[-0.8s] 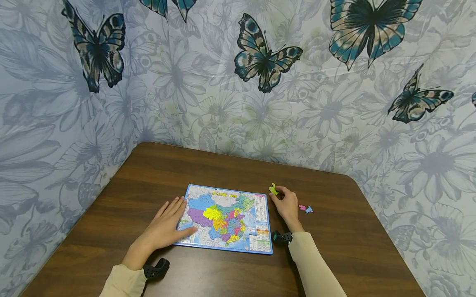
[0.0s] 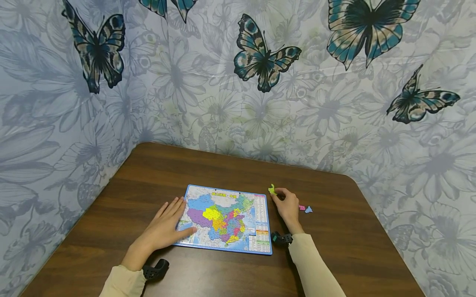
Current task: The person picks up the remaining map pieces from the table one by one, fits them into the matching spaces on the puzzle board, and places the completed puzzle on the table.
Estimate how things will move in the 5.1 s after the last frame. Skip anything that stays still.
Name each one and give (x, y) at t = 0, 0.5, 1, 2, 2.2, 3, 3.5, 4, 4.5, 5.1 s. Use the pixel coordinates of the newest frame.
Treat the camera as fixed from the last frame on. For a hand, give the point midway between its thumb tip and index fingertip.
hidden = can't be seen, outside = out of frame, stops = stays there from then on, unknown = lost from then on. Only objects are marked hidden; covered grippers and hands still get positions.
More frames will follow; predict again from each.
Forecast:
yellow-green map puzzle piece: (272, 191) (272, 191) (270, 190) (261, 191) (257, 192) (248, 197) (247, 200) stops
right hand: (273, 193) (274, 194) (272, 194) (263, 196) (260, 197) (252, 202) (250, 204) (249, 205) stops

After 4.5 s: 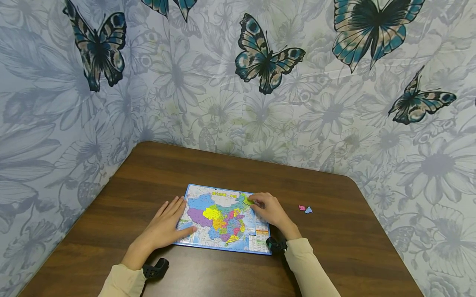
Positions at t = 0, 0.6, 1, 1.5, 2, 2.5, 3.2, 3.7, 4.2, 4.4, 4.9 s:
right hand: (249, 205) (247, 204) (245, 204) (245, 205) (249, 205) (262, 202) (279, 203) (287, 204) (297, 205) (301, 206) (308, 210)

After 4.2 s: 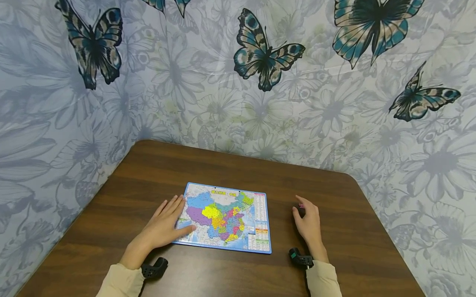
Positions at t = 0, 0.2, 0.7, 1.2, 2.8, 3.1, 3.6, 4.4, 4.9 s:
blue map puzzle piece: (308, 208) (308, 208) (308, 208) (309, 211) (289, 203) (280, 201) (265, 202) (250, 204) (247, 205)
right hand: (296, 204) (301, 205) (308, 208) (307, 210) (292, 205) (283, 203) (267, 203) (251, 205) (246, 206)

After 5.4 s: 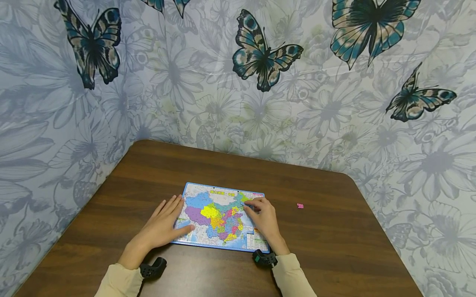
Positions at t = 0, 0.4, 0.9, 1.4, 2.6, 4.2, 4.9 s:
right hand: (244, 208) (243, 207) (244, 207) (245, 207) (245, 205) (290, 201) (303, 204)

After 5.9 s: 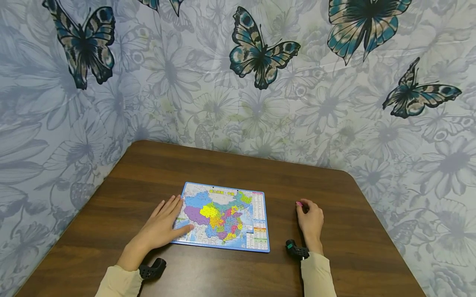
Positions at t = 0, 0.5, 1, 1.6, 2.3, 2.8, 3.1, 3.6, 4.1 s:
pink map puzzle piece: (300, 204) (296, 200) (285, 199) (275, 198) (265, 199) (258, 200) (252, 203) (244, 206) (241, 208)
right hand: (300, 203) (297, 200) (285, 199) (275, 199) (265, 201) (258, 202) (250, 205) (242, 208) (239, 212)

